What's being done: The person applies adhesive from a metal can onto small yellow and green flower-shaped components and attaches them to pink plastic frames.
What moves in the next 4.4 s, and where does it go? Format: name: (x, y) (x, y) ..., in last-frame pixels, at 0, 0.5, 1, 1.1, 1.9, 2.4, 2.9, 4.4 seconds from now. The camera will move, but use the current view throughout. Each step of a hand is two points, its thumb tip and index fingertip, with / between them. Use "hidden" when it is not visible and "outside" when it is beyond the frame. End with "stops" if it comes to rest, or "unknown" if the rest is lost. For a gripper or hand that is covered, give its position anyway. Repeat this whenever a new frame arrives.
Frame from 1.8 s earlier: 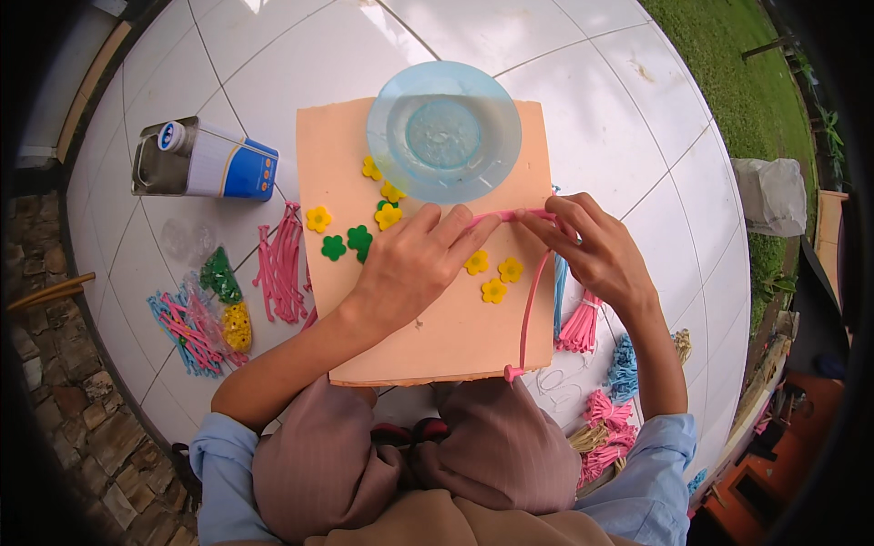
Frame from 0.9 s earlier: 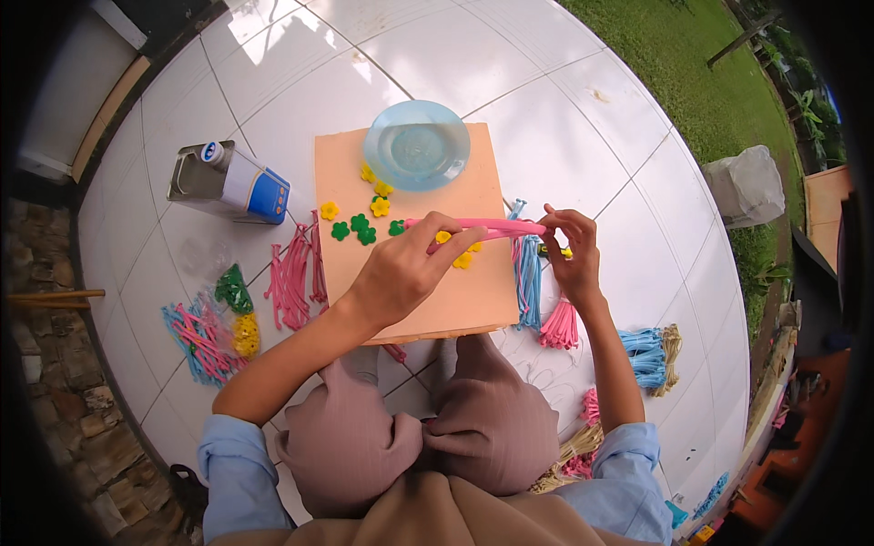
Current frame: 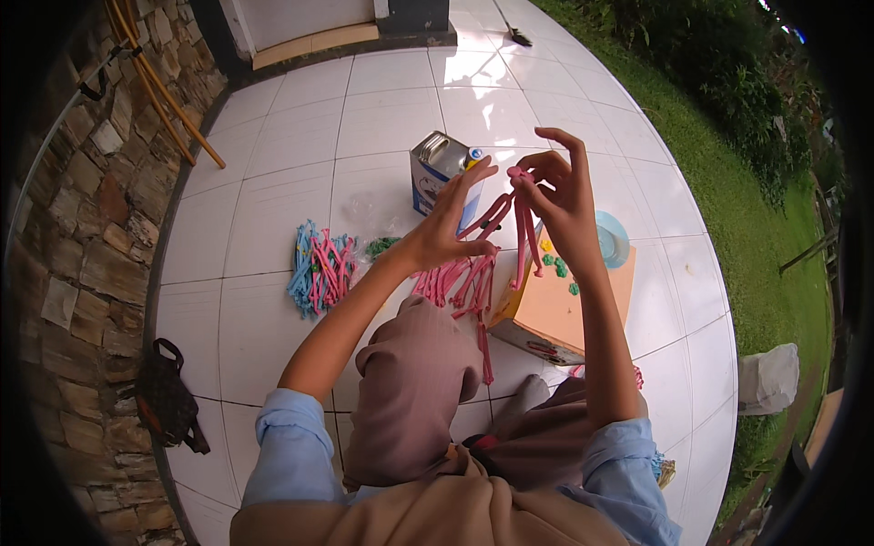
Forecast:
pink plastic straps: (519, 212) (471, 262) (492, 275) (497, 282) (441, 315) hidden hidden (492, 185)
yellow plastic flower: hidden (452, 253) (452, 253) (452, 254) (453, 269) (453, 279) (566, 275) (564, 281)
left hand: (502, 255)/(490, 162) (455, 238)/(452, 236) (503, 223)/(495, 218) (521, 219)/(523, 221) (429, 282)/(427, 259) (447, 290)/(452, 280) (556, 280)/(558, 273) (486, 181)/(465, 161)
right hand: (520, 178)/(544, 136) (470, 257)/(491, 230) (507, 265)/(534, 248) (512, 271)/(538, 255) (440, 311)/(449, 288) (456, 288)/(477, 269) (565, 290)/(590, 267) (497, 241)/(530, 210)

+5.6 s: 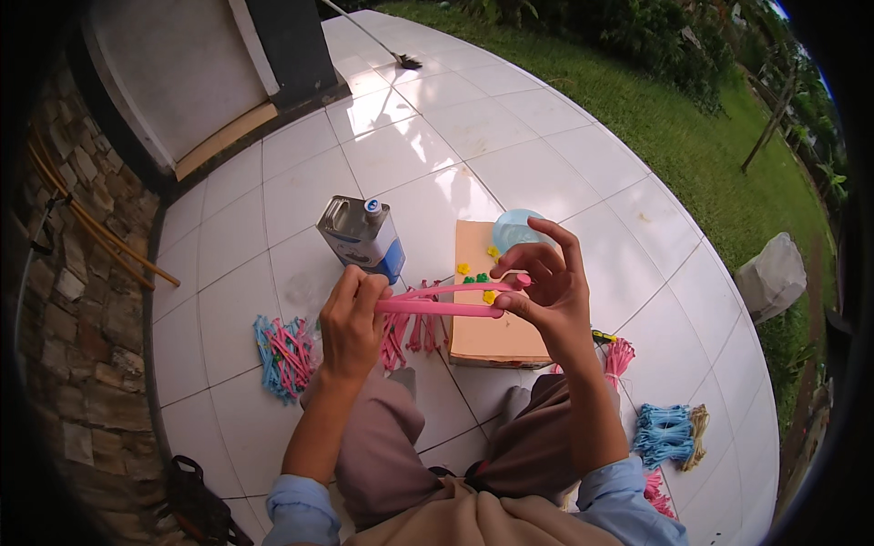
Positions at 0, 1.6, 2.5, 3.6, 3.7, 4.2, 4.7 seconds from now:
pink plastic straps: (434, 303) (382, 284) (405, 299) (417, 284) (417, 279) (413, 283) (360, 257)
yellow plastic flower: (489, 296) (489, 299) (439, 273) (427, 281) (428, 270) (432, 268) (361, 206)
left hand: (386, 290)/(381, 285) (395, 283)/(367, 300) (429, 289)/(400, 307) (434, 288)/(425, 287) (431, 286)/(420, 300) (432, 282)/(401, 310) (358, 223)/(360, 228)
right hand: (496, 294)/(530, 218) (493, 306)/(486, 276) (456, 269)/(478, 213) (447, 269)/(473, 227) (447, 266)/(477, 225) (435, 264)/(474, 221) (405, 315)/(416, 265)

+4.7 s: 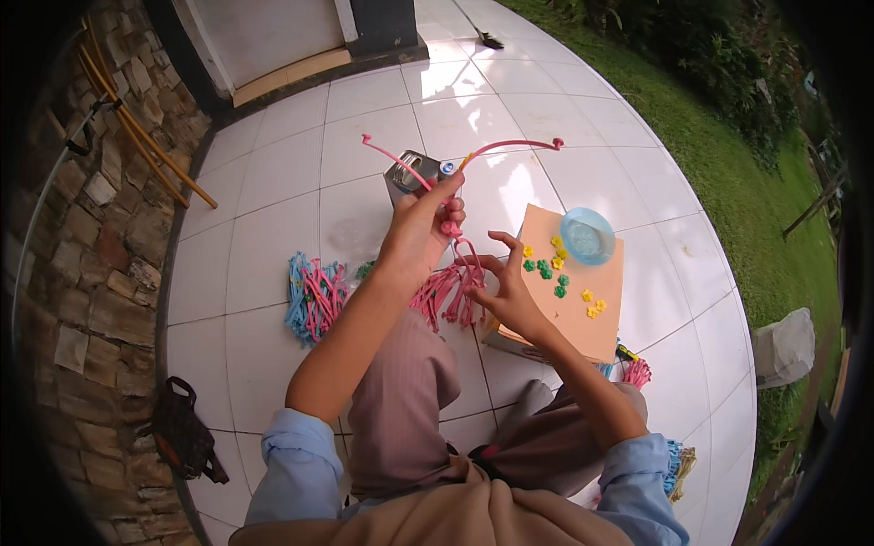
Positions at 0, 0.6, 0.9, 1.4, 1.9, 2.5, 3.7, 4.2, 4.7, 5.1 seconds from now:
pink plastic straps: (448, 212) (462, 276) (498, 242) (502, 226) (453, 265) (462, 260) (495, 262) (500, 245) (503, 245) (416, 211)
yellow plastic flower: (466, 161) (452, 294) (455, 293) (458, 292) (462, 292) hidden hidden hidden hidden hidden
green plastic flower: (529, 265) (529, 265) (529, 265) (529, 265) (529, 265) (529, 262) (507, 240) (504, 236) (505, 239) (453, 201)
left hand: (457, 178)/(454, 183) (462, 286)/(473, 255) (476, 249)/(473, 250) (471, 240)/(472, 237) (435, 209)/(449, 230) (461, 233)/(472, 259) (496, 251)/(503, 273) (495, 245)/(494, 259) (501, 253)/(494, 258) (417, 215)/(409, 192)
right hand: (469, 282)/(491, 235) (498, 282)/(494, 227) (573, 221)/(623, 185) (529, 214)/(557, 199) (504, 299)/(512, 237) (526, 269)/(531, 247) (511, 236)/(541, 207) (505, 233)/(550, 203) (509, 227)/(551, 193) (498, 192)/(520, 190)

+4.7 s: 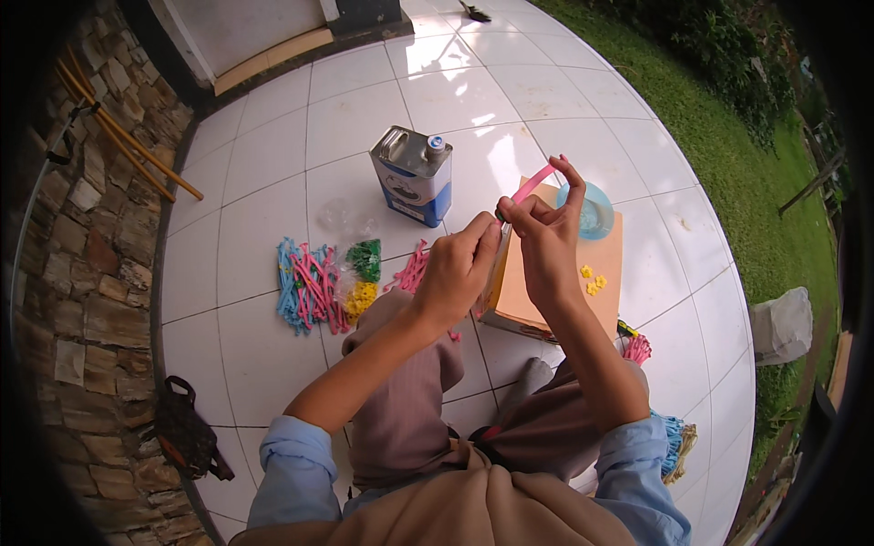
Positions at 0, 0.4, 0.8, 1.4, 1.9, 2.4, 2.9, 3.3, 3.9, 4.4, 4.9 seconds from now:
pink plastic straps: (500, 221) (405, 187) (308, 260) (312, 279) stops
pink plastic straps: hidden hidden hidden (411, 266) (442, 269) (438, 238) (418, 181) (478, 194) (442, 208) (513, 231) (507, 239)
green plastic flower: (501, 214) (444, 176) (372, 229) (317, 274) (317, 274) (317, 274) hidden hidden hidden hidden hidden
left hand: (497, 229)/(491, 235) (407, 191)/(397, 167) (299, 214)/(292, 205) (360, 247)/(359, 240) (442, 274)/(438, 256) (438, 249)/(430, 224) (400, 183)/(410, 158) (425, 201)/(424, 189) (429, 164)/(452, 187) (498, 224)/(489, 257) (502, 230)/(498, 252)
right hand: (505, 201)/(549, 164) (492, 164)/(516, 162) (320, 246)/(329, 218) (398, 246)/(398, 233) (447, 271)/(463, 259) (447, 251)/(472, 238) (444, 188)/(456, 130) (550, 185)/(562, 152) (558, 237)/(574, 199) (596, 203)/(637, 167) (595, 216)/(632, 171)

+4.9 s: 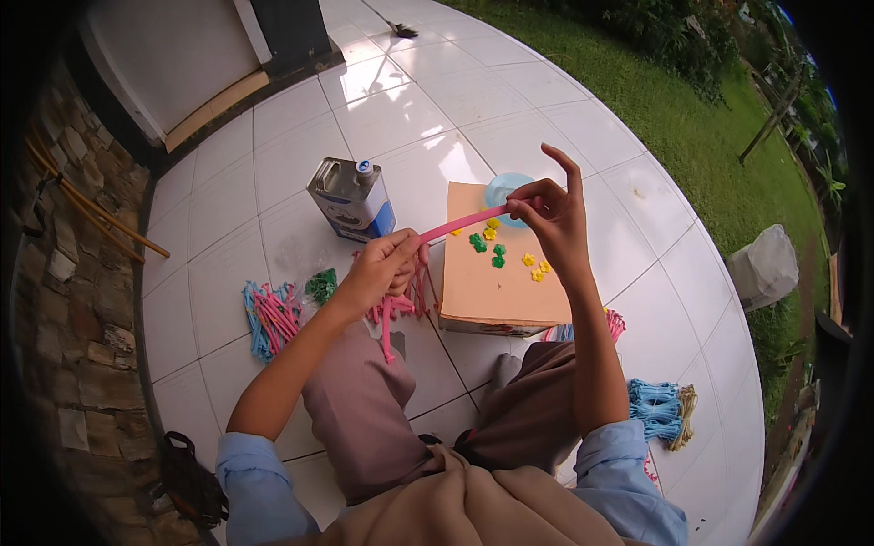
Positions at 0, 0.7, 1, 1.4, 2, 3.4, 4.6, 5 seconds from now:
pink plastic straps: (421, 246) (400, 250) (405, 245) (416, 235) (440, 217) (455, 217) (417, 237) (383, 217)
green plastic flower: (497, 261) (499, 260) (495, 248) (448, 237) (456, 203) (458, 209) hidden hidden
left hand: (417, 238)/(420, 259) (404, 224)/(410, 241) (432, 232)/(420, 238) (448, 242)/(430, 243) (441, 217)/(449, 235) (453, 220)/(453, 233) (399, 235)/(393, 230) (361, 226)/(366, 220)
right hand: (509, 205)/(541, 152) (501, 266)/(502, 240) (490, 251)/(496, 220) (456, 255)/(461, 217) (464, 206)/(497, 184) (460, 202)/(496, 172) (463, 260)/(470, 188) (452, 232)/(463, 181)

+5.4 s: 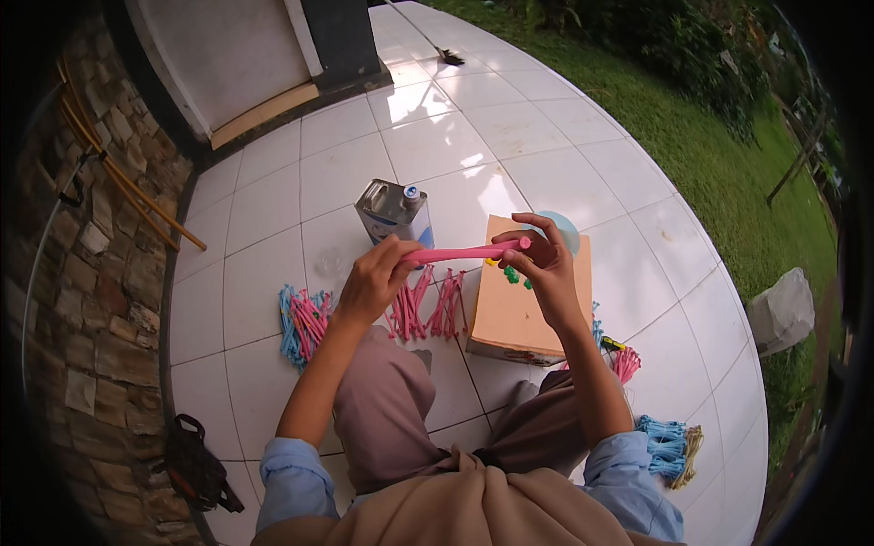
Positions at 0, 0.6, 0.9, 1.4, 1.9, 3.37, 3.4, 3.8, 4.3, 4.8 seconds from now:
pink plastic straps: (451, 254) (429, 262) (410, 252) (410, 256) (445, 250) (454, 250) (454, 249) (413, 227) (305, 321) (306, 404)
yellow plastic flower: (490, 261) (490, 261) (494, 257) (496, 243) (478, 225) (479, 227) (479, 226) (438, 215) (342, 354) (307, 408)
left hand: (416, 256)/(415, 248) (441, 260)/(414, 249) (431, 248)/(407, 248) (430, 250)/(406, 254) (460, 241)/(434, 250) (469, 244)/(442, 249) (469, 245)/(443, 247) (409, 230)/(382, 220) (295, 281)/(293, 287) (302, 396)/(286, 409)
right hand: (505, 252)/(515, 217) (535, 232)/(551, 211) (488, 266)/(494, 248) (497, 245)/(500, 231) (482, 227)/(509, 206) (480, 228)/(515, 198) (480, 227)/(516, 198) (505, 201)/(527, 188) (324, 318)/(326, 296) (333, 360)/(318, 353)

